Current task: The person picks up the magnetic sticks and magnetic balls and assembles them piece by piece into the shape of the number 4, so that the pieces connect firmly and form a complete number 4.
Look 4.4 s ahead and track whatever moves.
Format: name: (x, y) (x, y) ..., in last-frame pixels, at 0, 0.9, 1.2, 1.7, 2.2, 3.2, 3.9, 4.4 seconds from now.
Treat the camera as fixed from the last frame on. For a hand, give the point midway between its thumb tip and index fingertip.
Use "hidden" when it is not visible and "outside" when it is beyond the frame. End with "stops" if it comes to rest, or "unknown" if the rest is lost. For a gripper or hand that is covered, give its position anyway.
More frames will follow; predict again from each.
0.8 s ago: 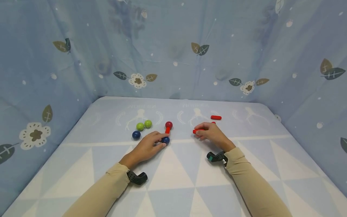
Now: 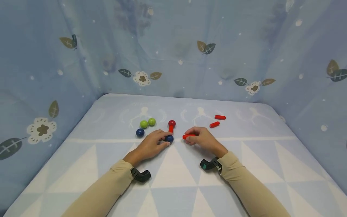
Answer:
red magnetic stick: (188, 137) (181, 139) (181, 139) (180, 139) (180, 139) (180, 142) stops
left hand: (169, 139) (170, 139) (170, 140) (169, 139) (169, 139) (152, 127) (132, 120) (134, 123)
right hand: (184, 137) (176, 140) (176, 140) (176, 141) (180, 141) (183, 137) (161, 127) (149, 125)

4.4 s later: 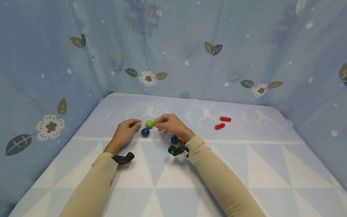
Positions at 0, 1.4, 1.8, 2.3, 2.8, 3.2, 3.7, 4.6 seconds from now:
blue magnetic ball: (145, 132) (144, 133) (148, 130) (165, 127) (185, 132) (197, 133) (200, 138) (198, 142)
left hand: (139, 122) (133, 122) (135, 123) (143, 125) (153, 129) (157, 132) (172, 137) (175, 140)
right hand: (154, 125) (143, 132) (145, 129) (161, 126) (182, 130) (194, 132) (197, 137) (194, 140)

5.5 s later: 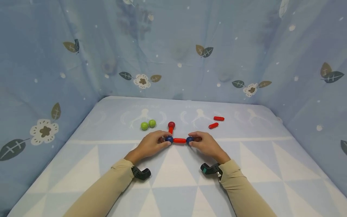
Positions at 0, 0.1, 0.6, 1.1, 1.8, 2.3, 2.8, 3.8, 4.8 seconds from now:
right hand: (187, 140) (188, 140) (188, 140) (188, 139) (188, 140) (188, 139) (188, 139) (216, 125) (212, 123)

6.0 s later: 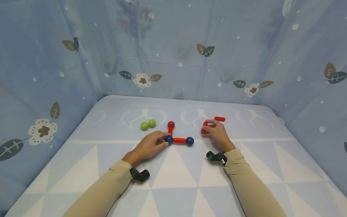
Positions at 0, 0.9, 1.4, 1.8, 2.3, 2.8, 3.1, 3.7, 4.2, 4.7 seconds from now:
red magnetic stick: (204, 127) (194, 130) (191, 131) stops
left hand: (168, 140) (168, 139) (168, 139) (168, 140) (168, 139) (167, 138) (165, 137) (141, 123) (143, 125) (144, 126)
right hand: (203, 124) (193, 127) (189, 130) (188, 130) (187, 135) stops

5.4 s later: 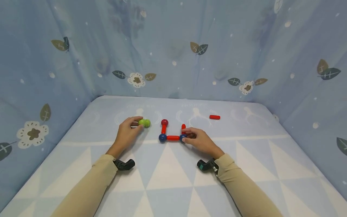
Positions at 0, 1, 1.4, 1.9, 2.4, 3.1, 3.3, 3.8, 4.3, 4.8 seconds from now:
green magnetic ball: (142, 123) (163, 112) (169, 115) (173, 116) (179, 117) (183, 120) stops
left hand: (142, 122) (162, 110) (169, 113) (174, 114) (179, 116) (182, 119) (183, 120) (183, 120) (183, 123) (176, 122)

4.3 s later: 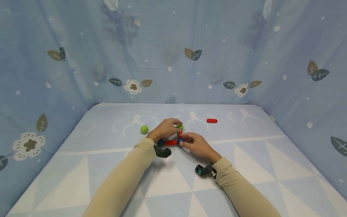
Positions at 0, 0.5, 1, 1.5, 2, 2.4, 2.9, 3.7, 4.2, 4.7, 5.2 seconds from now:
red magnetic stick: (212, 121) (212, 121) (212, 121) (212, 121) (212, 121) (212, 121) (212, 121) (210, 121) (210, 122) (210, 127) (199, 131)
left hand: (180, 128) (172, 127) (160, 132) (160, 140) (161, 143) (164, 141) stops
right hand: (178, 140) (177, 140) (177, 140) (178, 140) (185, 135) (203, 120) (215, 116) (210, 120) (210, 121) (209, 125) (200, 127)

